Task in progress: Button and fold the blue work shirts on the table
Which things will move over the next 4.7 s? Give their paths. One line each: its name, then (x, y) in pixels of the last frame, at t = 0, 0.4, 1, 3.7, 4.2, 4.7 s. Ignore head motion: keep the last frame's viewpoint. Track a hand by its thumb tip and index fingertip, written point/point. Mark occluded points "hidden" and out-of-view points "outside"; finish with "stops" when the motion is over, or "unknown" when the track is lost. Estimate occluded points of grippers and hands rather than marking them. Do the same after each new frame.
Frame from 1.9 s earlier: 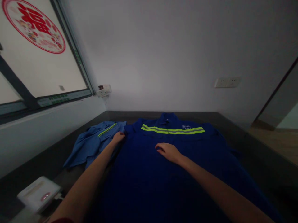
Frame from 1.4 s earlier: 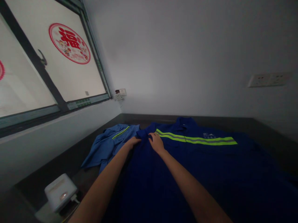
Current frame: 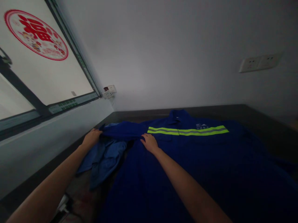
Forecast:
dark blue work shirt with reflective stripe: (186, 166) (186, 169) (185, 179) hidden (189, 172) (184, 169)
left hand: (100, 135)/(104, 135) (103, 140)/(109, 133) (176, 149)/(178, 141) (179, 154)/(187, 149) stops
right hand: (141, 139)/(141, 136) (144, 138)/(142, 135) (277, 150)/(268, 144) unknown

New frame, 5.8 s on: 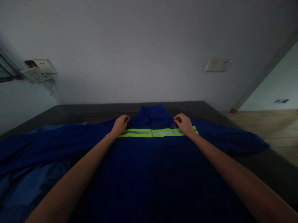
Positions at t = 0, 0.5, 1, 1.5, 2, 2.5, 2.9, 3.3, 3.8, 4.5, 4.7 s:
dark blue work shirt with reflective stripe: (153, 166) (155, 200) outside outside outside outside outside outside outside outside outside
left hand: (128, 120)/(129, 120) (108, 174)/(111, 174) (152, 181)/(147, 173) (145, 183)/(145, 182) (145, 174)/(138, 181) (144, 171)/(136, 177) (141, 168)/(138, 171) (138, 167)/(134, 171) (144, 175)/(143, 168) (133, 167)/(139, 162) (134, 166)/(139, 162)
right hand: (175, 120)/(174, 121) (200, 162)/(197, 162) (177, 172)/(179, 157) (190, 176)/(185, 172) (183, 175)/(182, 173) (186, 170)/(183, 166) (183, 168)/(180, 163) (181, 165)/(181, 164) (185, 167)/(184, 163) (201, 175)/(193, 168) (197, 176)/(193, 173)

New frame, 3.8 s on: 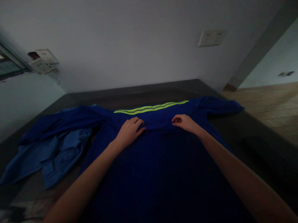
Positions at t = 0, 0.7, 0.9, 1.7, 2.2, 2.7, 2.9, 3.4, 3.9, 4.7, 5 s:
left hand: (144, 129)/(143, 125) (136, 124)/(140, 122) (136, 124)/(140, 122) (137, 125)/(140, 123) (163, 127)/(169, 123) (162, 119)/(163, 118) (161, 117)/(162, 117) (161, 114)/(162, 113) (160, 113)/(161, 112) (156, 110)/(156, 110) (155, 109)/(155, 110)
right hand: (173, 124)/(173, 123) (182, 126)/(177, 123) (180, 128)/(177, 127) (179, 121)/(175, 117) (180, 130)/(174, 120) (181, 122)/(178, 119) (181, 126)/(177, 121) (177, 120)/(177, 117) (176, 119)/(175, 117) (175, 122)/(174, 118) (173, 128)/(175, 126)

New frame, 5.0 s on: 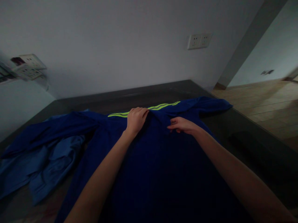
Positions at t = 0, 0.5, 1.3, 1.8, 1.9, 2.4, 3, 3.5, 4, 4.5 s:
dark blue work shirt with reflective stripe: (150, 161) (150, 161) (151, 161) (151, 161) (151, 161) (151, 161) (153, 160) (151, 162) (148, 140) (147, 129)
left hand: (148, 111)/(148, 112) (147, 111)/(147, 111) (146, 111)/(147, 110) (146, 110)/(147, 109) (146, 110)/(147, 110) (144, 109)/(145, 108) (151, 116)/(152, 113) (121, 139)/(127, 125) (120, 108)/(125, 108) (129, 99)/(129, 99)
right hand: (167, 129)/(169, 127) (165, 128)/(166, 124) (166, 128)/(169, 133) (162, 131)/(165, 133) (163, 130)/(165, 133) (170, 130)/(172, 133) (168, 131)/(162, 135) (170, 124)/(163, 126) (165, 105)/(164, 104) (154, 94)/(153, 92)

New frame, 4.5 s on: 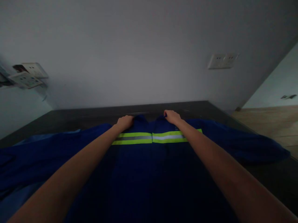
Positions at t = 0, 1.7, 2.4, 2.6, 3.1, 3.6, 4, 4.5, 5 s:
left hand: (133, 121)/(134, 121) (133, 116)/(132, 116) (156, 107)/(160, 116) (162, 112)/(163, 120) (164, 121)/(163, 125) (165, 126)/(160, 124) (159, 121)/(161, 116) (160, 119)/(160, 120) (159, 114)/(160, 111)
right hand: (167, 117)/(165, 115) (173, 118)/(172, 115) (169, 120)/(165, 116) (170, 122)/(166, 121) (170, 123)/(168, 126) (164, 119)/(166, 120) (166, 119)/(166, 116) (167, 116)/(169, 118) (168, 116)/(168, 114)

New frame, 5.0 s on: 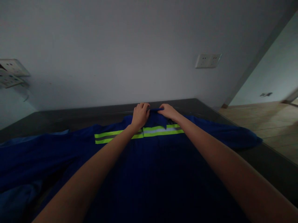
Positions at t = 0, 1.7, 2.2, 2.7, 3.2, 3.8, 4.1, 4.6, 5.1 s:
left hand: (149, 111)/(151, 107) (123, 118)/(123, 120) (123, 118)/(123, 119) (133, 114)/(132, 116) (127, 110)/(125, 109) (127, 109)/(127, 110) (129, 117)/(128, 109) (142, 127)/(144, 125) (134, 134)/(138, 133)
right hand: (158, 113)/(158, 110) (175, 114)/(179, 118) (171, 116)/(171, 117) (155, 114)/(156, 116) (162, 108)/(164, 109) (162, 111)/(160, 106) (160, 114)/(158, 107) (149, 130)/(146, 127) (166, 121)/(162, 120)

